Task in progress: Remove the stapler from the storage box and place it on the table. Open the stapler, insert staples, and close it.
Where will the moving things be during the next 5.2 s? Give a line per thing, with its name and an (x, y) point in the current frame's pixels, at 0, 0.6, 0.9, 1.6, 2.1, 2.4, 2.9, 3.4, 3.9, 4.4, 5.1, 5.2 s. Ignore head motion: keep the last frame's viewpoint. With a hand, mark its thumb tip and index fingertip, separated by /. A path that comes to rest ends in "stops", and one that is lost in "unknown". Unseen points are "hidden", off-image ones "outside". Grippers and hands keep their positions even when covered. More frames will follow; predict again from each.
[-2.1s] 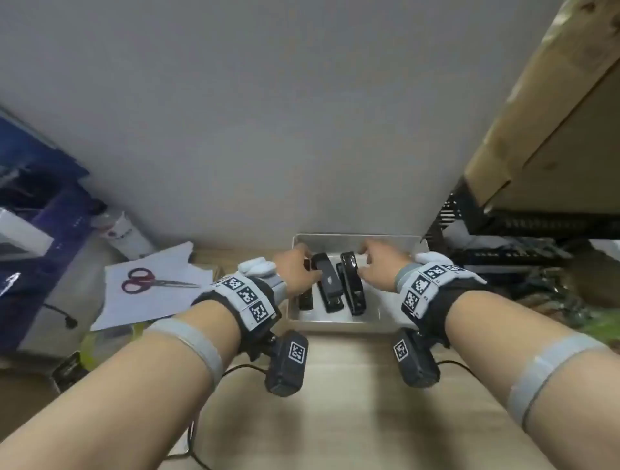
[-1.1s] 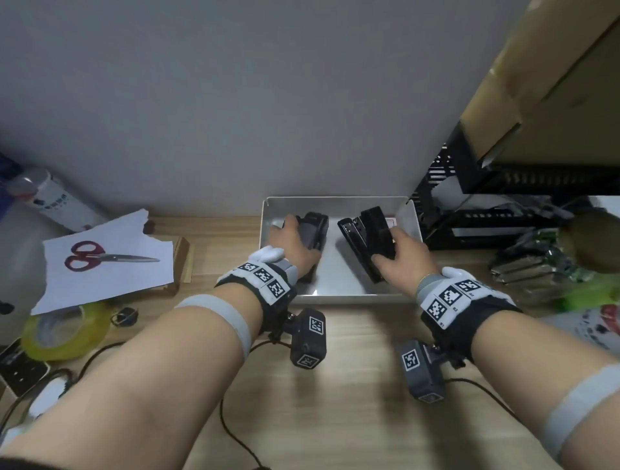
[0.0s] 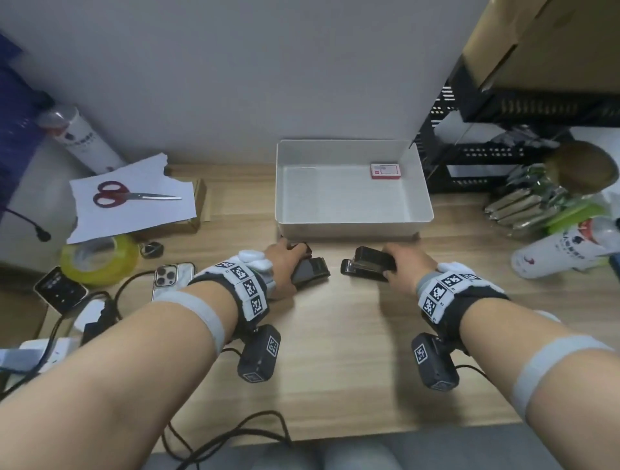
large grey-black stapler: (308, 272) (297, 275) (297, 275) (297, 275) (297, 275) (287, 280) (289, 298) (293, 295) (314, 306) (319, 318) (342, 311) (348, 322)
small black stapler: (300, 252) (281, 256) stops
glossy black stapler: (369, 264) (376, 266) (376, 266) (376, 266) (376, 266) (376, 266) (376, 266) (376, 266) (376, 266) (376, 266) (392, 264) (403, 260)
red and white staple box sleeve: (386, 171) (386, 171) (376, 171) (313, 244) (290, 327) stops
left hand: (293, 289)/(301, 259) (284, 194)/(274, 207) (277, 200)/(274, 209) (299, 268)/(287, 248) (259, 245)/(260, 259) (250, 269)/(251, 272) (269, 327)/(270, 301) (261, 294)/(264, 282) (259, 293)/(263, 280) (258, 296)/(264, 278) (276, 291)/(279, 277) (284, 291)/(287, 276)
right hand: (386, 273)/(383, 261) (382, 181)/(378, 166) (387, 183)/(383, 168) (315, 259)/(311, 238) (285, 341)/(286, 316) (298, 300)/(292, 273) (298, 322)/(288, 288) (287, 283)/(282, 269) (367, 289)/(364, 282) (368, 291)/(368, 282) (398, 273)/(403, 260) (408, 269)/(411, 256)

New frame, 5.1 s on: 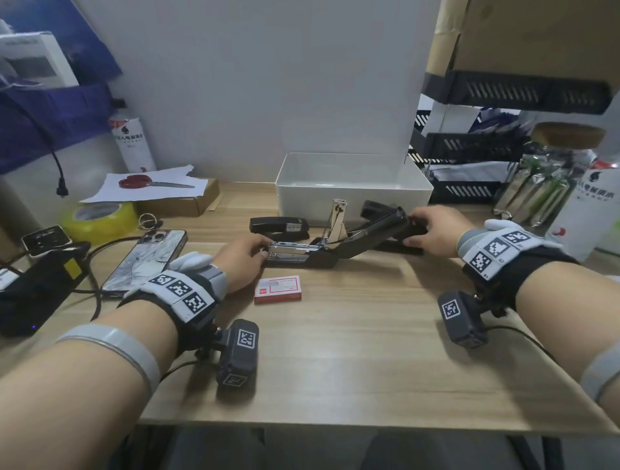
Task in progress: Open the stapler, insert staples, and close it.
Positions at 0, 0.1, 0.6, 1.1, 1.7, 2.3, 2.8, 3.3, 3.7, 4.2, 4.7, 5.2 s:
glossy black stapler: (395, 229) (407, 225) stops
red and white staple box sleeve: (278, 289) (278, 289) (284, 286) (305, 261) (328, 260) (352, 267) (354, 271) (370, 281) stops
inner staple box tray: hidden hidden hidden hidden (295, 263) (306, 269) (306, 270) (307, 270) (306, 273) (299, 273) (300, 277) (283, 283)
silver staple strip: hidden hidden hidden hidden hidden hidden hidden hidden hidden hidden (302, 270) (290, 250)
left hand: (265, 250)/(272, 242) (274, 250)/(280, 242) (292, 300)/(284, 280) (313, 277)/(313, 255) (295, 268)/(304, 254) (294, 276)/(303, 261) (291, 277)/(306, 260) (287, 277)/(304, 261) (282, 279)/(302, 264) (282, 281)/(301, 256) (288, 279)/(298, 264) (283, 253)/(284, 247)
right hand: (405, 243)/(409, 231) (415, 240)/(417, 229) (436, 259)/(445, 266) (315, 266)/(325, 264) (344, 264)/(341, 261) (359, 266)/(363, 258) (361, 269)/(359, 268) (369, 263)/(368, 262) (311, 271)/(300, 269) (305, 285)/(304, 270) (309, 275)/(308, 273) (297, 254)/(298, 253)

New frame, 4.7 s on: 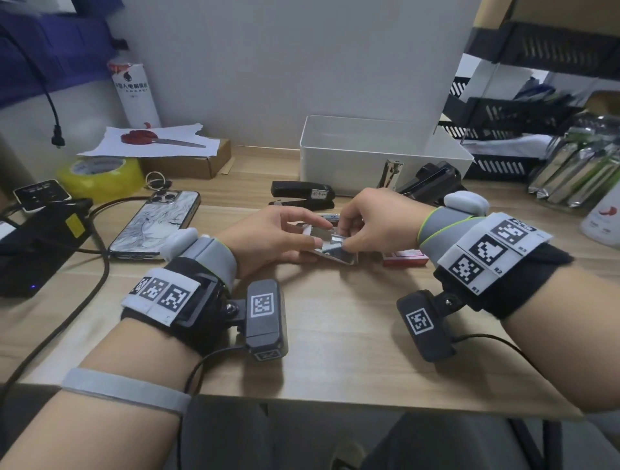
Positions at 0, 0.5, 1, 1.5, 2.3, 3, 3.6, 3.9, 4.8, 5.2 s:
inner staple box tray: (331, 246) (314, 253) stops
silver staple strip: (335, 237) (324, 215) (317, 179) (309, 191) (292, 192) (301, 196) (321, 212) (324, 217) stops
left hand: (320, 247)/(331, 231) (320, 216)/(317, 211) (312, 180)/(316, 182) (299, 193)/(305, 192) (284, 185)/(286, 190) (293, 189)/(294, 195) (313, 209)/(314, 206) (319, 221)/(319, 213) stops
right hand: (344, 244)/(342, 241) (332, 219)/(333, 218) (314, 185)/(325, 189) (309, 191)/(312, 189) (317, 215)/(311, 210) (322, 205)/(313, 195) (339, 212)/(333, 210) (343, 214)/(335, 214) (349, 201)/(334, 212) (367, 184)/(340, 194)

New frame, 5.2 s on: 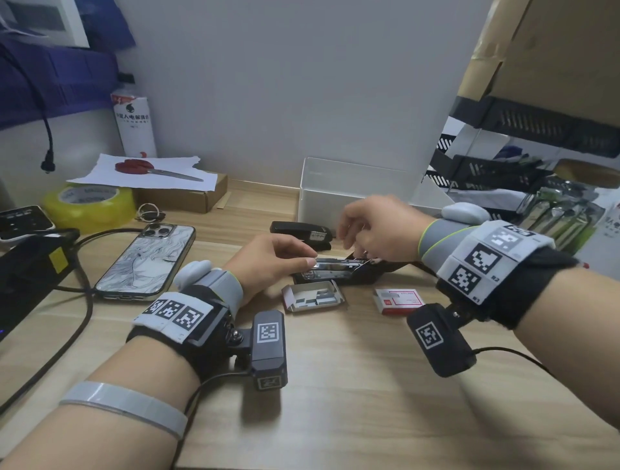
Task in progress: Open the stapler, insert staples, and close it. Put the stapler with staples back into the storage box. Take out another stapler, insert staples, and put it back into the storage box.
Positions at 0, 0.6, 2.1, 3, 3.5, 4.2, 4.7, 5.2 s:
large grey-black stapler: (351, 269) (374, 261) (340, 167) (314, 176) (317, 177) stops
small black stapler: (301, 235) (301, 235) (301, 235) (301, 235) (299, 236) (314, 246) (339, 254) (337, 257)
left hand: (316, 263)/(317, 257) (317, 282)/(319, 261) (226, 219)/(239, 197) (238, 216)/(252, 198) (293, 237)/(296, 231) (293, 265)/(288, 258) stops
right hand: (370, 233)/(343, 241) (432, 242)/(417, 225) (353, 182)/(337, 143) (304, 195)/(322, 186) (307, 187)/(299, 185) (301, 228)/(305, 215) (392, 242)/(387, 236) (393, 251)/(386, 252)

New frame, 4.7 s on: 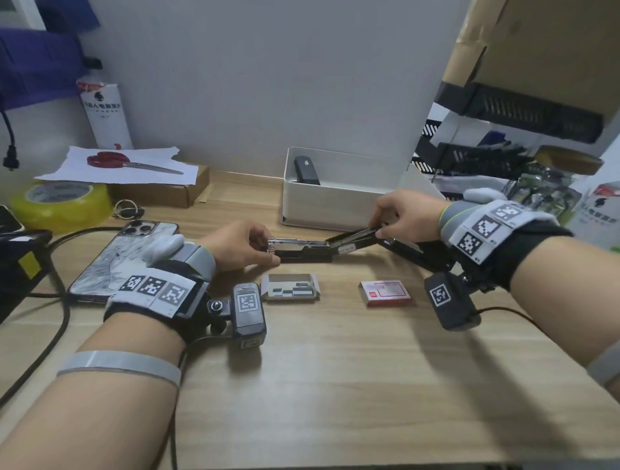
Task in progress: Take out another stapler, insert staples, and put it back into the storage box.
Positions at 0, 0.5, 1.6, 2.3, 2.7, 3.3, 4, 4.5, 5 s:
small black stapler: (325, 249) (322, 252) (298, 250) stops
bunch of short staple strips: hidden hidden hidden (289, 229) (270, 225) (274, 224) (255, 218) (261, 217) (261, 218)
left hand: (282, 259)/(276, 254) (282, 260)/(276, 254) (289, 294)/(289, 289) (274, 254)/(295, 240) (268, 212)/(283, 222) (272, 220)/(279, 231) (250, 225)/(260, 213) (254, 218)/(262, 213) (262, 226)/(271, 211)
right hand: (377, 234)/(373, 228) (378, 243)/(371, 244) (314, 296)/(308, 284) (294, 234)/(295, 223) (277, 224)/(272, 223) (275, 223)/(275, 222) (279, 245)/(278, 240) (274, 246)/(276, 240) (269, 220)/(267, 217)

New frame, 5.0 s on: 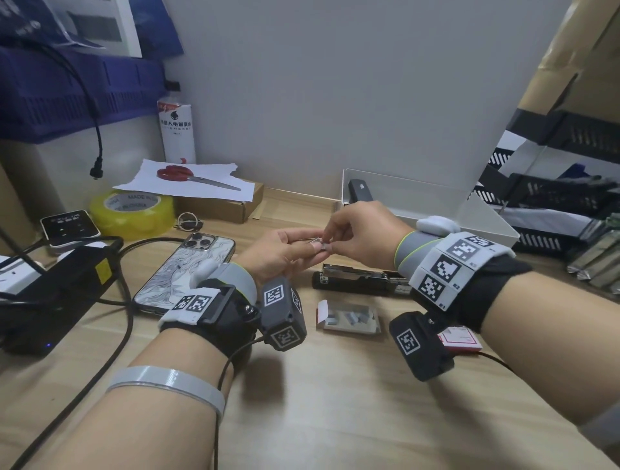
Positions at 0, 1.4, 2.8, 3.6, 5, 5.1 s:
bunch of short staple strips: (319, 242) (314, 242) (310, 239) (327, 237) (321, 228) (321, 228)
left hand: (319, 250)/(329, 236) (310, 247)/(323, 242) (312, 230)/(330, 232) (327, 241)/(333, 246) (320, 236)/(323, 234) (320, 236)/(324, 234)
right hand: (327, 246)/(325, 242) (359, 275)/(353, 267) (316, 252)/(308, 247) (353, 249)/(345, 250) (360, 278)/(361, 271) (360, 278)/(361, 271)

